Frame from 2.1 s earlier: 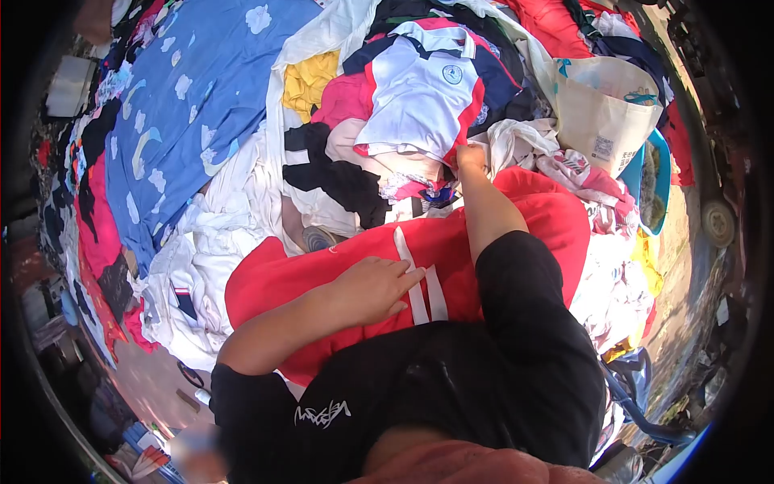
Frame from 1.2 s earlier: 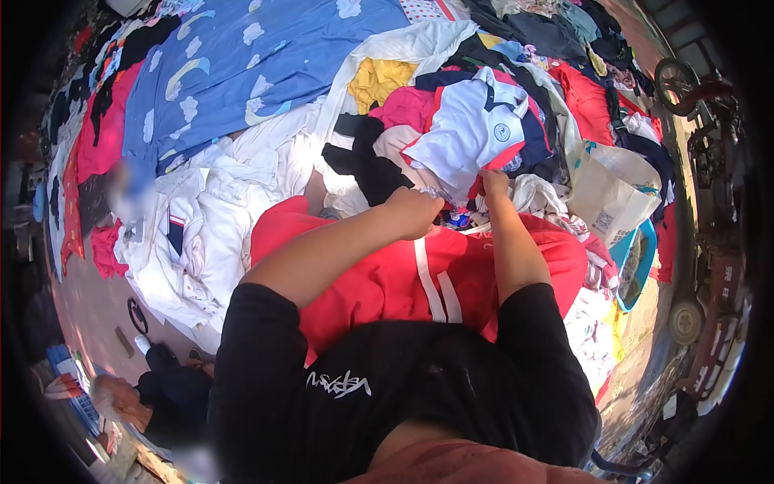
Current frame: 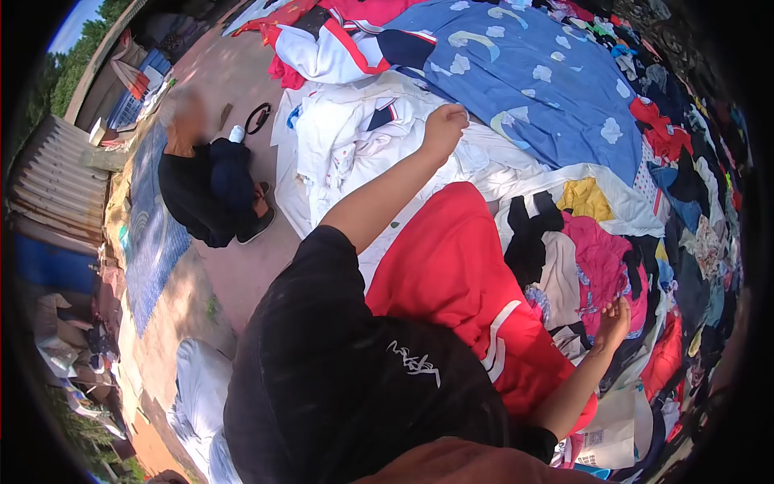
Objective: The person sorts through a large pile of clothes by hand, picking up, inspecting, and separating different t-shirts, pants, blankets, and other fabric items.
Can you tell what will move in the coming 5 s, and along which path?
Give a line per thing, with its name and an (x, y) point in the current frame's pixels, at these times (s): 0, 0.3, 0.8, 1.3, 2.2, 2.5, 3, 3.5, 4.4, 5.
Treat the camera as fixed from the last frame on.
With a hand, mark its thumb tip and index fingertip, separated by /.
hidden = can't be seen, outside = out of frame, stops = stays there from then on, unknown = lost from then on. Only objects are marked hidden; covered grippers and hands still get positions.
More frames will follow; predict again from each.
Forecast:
pale beige knit sweater: (559, 278) (559, 278) (559, 278) (561, 267) (640, 276) (600, 293) (565, 257) (554, 262) (669, 373) (665, 436)
left hand: (465, 118)/(465, 110) (583, 246)/(576, 242) (601, 205)/(597, 203) (602, 208)/(600, 206) (601, 260)/(620, 226) (601, 260)/(610, 255) (595, 231)/(605, 223) (608, 244)/(617, 261) (607, 218)/(604, 219) (613, 233)/(610, 234)
right hand: (623, 299)/(622, 297) (612, 300)/(610, 298) (578, 295)/(577, 294) (569, 300)/(577, 300) (662, 293)/(666, 291) (646, 299)/(655, 293) (603, 304)/(624, 297) (562, 287)/(593, 272) unknown

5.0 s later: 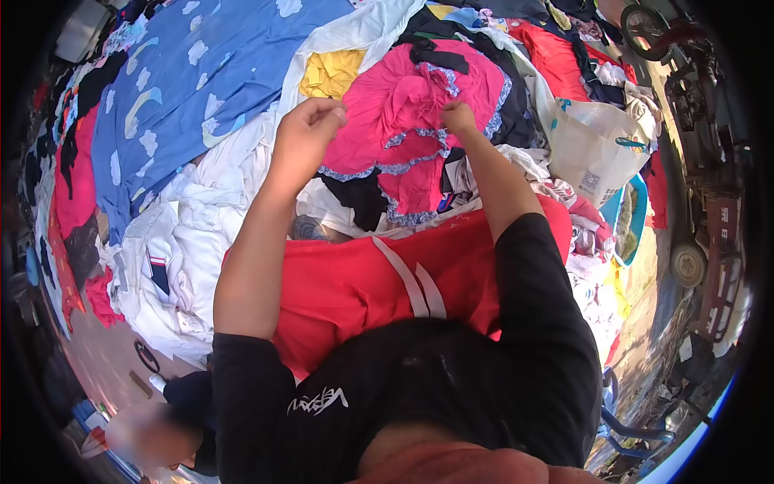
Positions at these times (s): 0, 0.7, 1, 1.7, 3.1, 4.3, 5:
bright pink dress with blue ruffles: (411, 115) (401, 104) (413, 115) (399, 171) (404, 135) (470, 187) (325, 216)
left hand: (340, 112)/(343, 111) (347, 133)/(343, 123) (369, 162)/(363, 139) (326, 114)/(344, 112) (392, 174)/(387, 116) (370, 139)/(359, 100) (374, 152)/(357, 97)
right hand: (439, 114)/(442, 111) (434, 113)/(437, 106) (432, 173)/(440, 164) outside unknown

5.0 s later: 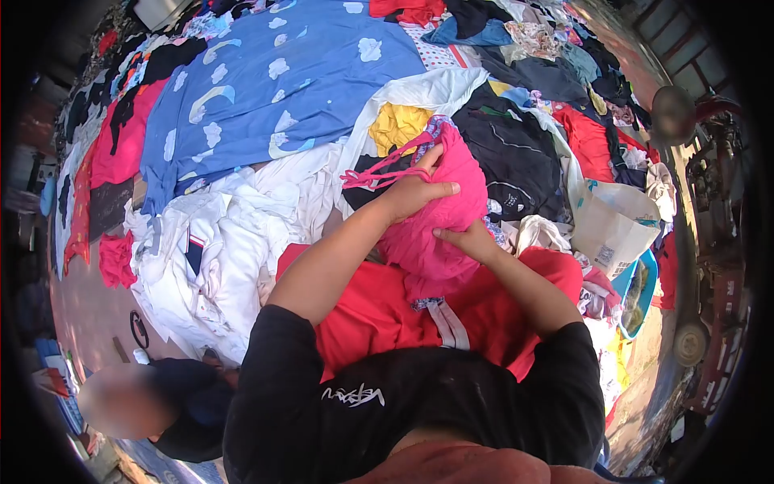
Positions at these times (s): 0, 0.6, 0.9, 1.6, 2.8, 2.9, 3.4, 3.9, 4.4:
bright pink dress with blue ruffles: (438, 212) (427, 168) hidden hidden hidden hidden hidden hidden hidden
pale pink garment with small print: (538, 235) (538, 235) (538, 235) (538, 235) (558, 223) (549, 217) (525, 197) (518, 211) (518, 211)
left hand: (452, 189)/(443, 147) (403, 141)/(372, 136) (371, 127)/(351, 119) (416, 145)/(410, 139) (487, 177)/(481, 173) (483, 177)/(477, 174) (467, 169)/(461, 165) (447, 181)/(443, 175) (393, 190)/(390, 188)
right hand: (436, 238)/(437, 211) (423, 76)/(419, 71) (434, 36)/(431, 31) (489, 204)/(489, 197) (560, 210)/(556, 211) (544, 186)/(543, 186) (481, 257)/(479, 253) (473, 268)/(465, 258) (469, 239)/(470, 238)

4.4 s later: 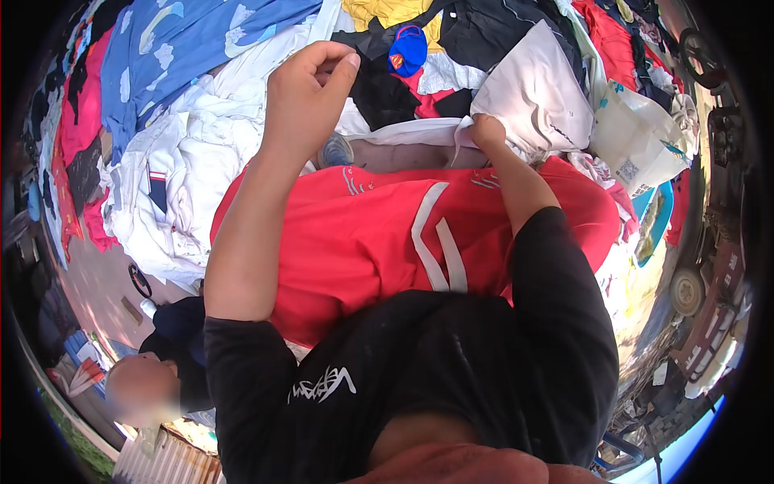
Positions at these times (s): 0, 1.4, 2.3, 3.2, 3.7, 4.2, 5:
pale pink garment with small print: (536, 97) (497, 130) (526, 171) stops
black pants with white piping: (490, 30) (490, 30) (499, 60) (604, 95) (540, 79) (670, 253) (625, 101)
left hand: (354, 60)/(352, 58) (343, 29)/(336, 29) (414, 28)/(406, 28) (471, 55)/(450, 63) outside (528, 99)/(536, 31) outside
right hand: (474, 125)/(474, 124) (461, 93)/(460, 84) (435, 98)/(440, 91) (492, 53)/(500, 53) (573, 56)/(565, 50) (566, 57)/(537, 34) (667, 79)/(663, 60)

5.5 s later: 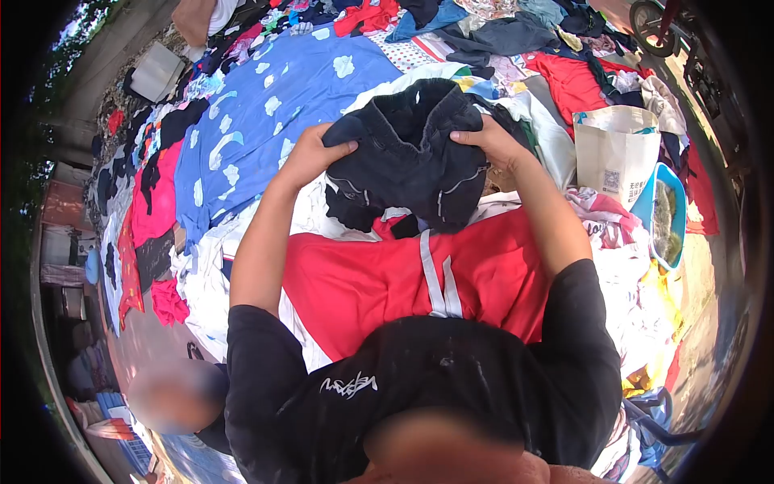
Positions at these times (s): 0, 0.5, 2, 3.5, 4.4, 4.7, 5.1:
black pants with white piping: (409, 157) (417, 167) (447, 178) (464, 150) stops
pink and white floral sheet: (611, 224) (611, 224) (611, 224) (593, 242) (570, 123) (475, 154) (455, 189)
left hand: (355, 147)/(357, 138) (345, 140)/(345, 133) (367, 138)/(374, 138) (423, 154)/(422, 153) (468, 170)/(460, 122) (430, 138)/(422, 118) (392, 163)/(401, 164)
right hand: (453, 135)/(445, 121) (458, 115)/(452, 113) (448, 114)/(440, 117) (625, 256)/(629, 269) outside (288, 155)/(279, 142) (529, 144)/(540, 146)

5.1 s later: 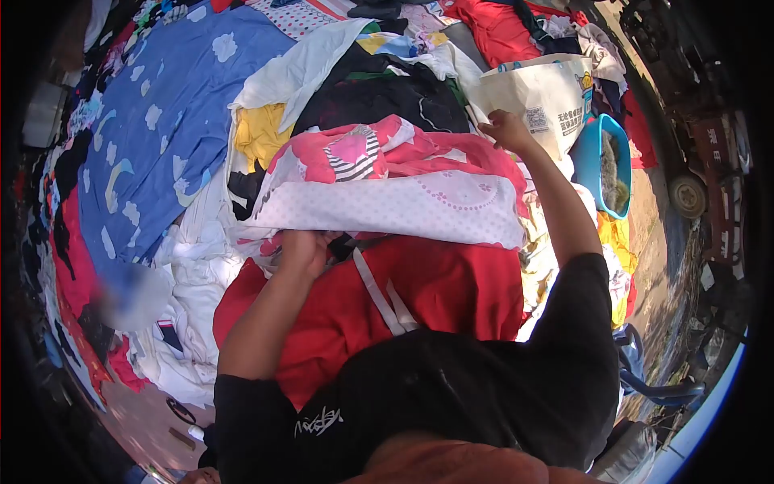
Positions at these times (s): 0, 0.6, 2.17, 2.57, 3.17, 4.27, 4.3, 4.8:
pink and white floral sheet: (387, 188) (337, 178) hidden hidden hidden hidden hidden hidden
left hand: (310, 199)/(322, 196) (298, 169)/(316, 168) unknown
right hand: (478, 128)/(489, 125) (425, 135)/(425, 148) unknown

